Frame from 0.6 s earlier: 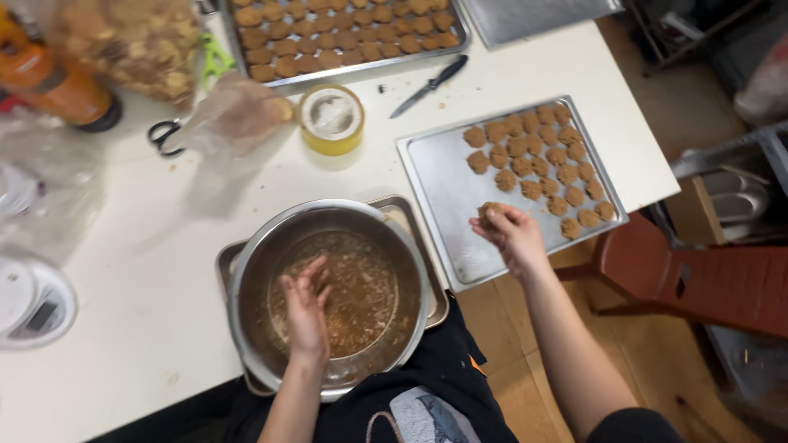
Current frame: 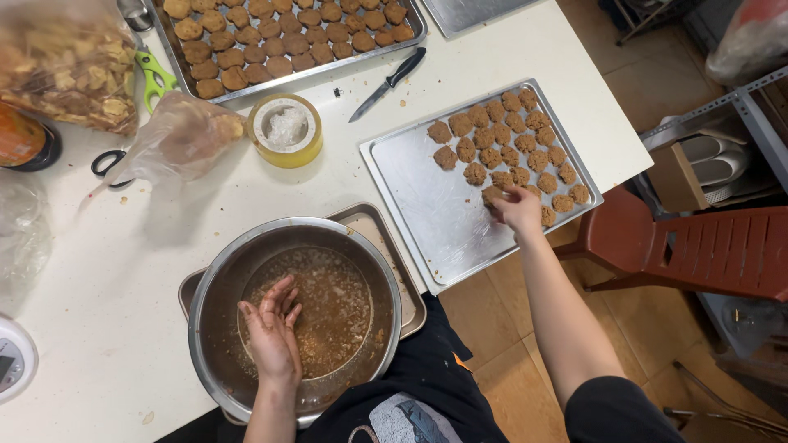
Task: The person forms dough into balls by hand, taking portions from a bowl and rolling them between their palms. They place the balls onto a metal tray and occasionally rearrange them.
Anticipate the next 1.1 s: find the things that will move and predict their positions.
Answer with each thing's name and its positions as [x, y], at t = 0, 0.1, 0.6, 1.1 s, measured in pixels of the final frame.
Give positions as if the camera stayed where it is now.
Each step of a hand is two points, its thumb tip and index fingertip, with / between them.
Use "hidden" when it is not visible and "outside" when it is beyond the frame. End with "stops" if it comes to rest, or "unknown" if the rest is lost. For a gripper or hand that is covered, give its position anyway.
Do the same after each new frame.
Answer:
brown dough ball: [492, 196] [491, 196] [484, 212] [484, 212]
left hand: [240, 305]/[288, 279] [240, 303]/[288, 279] [224, 315]/[257, 281] [238, 343]/[243, 297]
right hand: [497, 202]/[504, 191] [499, 205]/[505, 194] [406, 232]/[399, 219] [277, 319]/[276, 304]

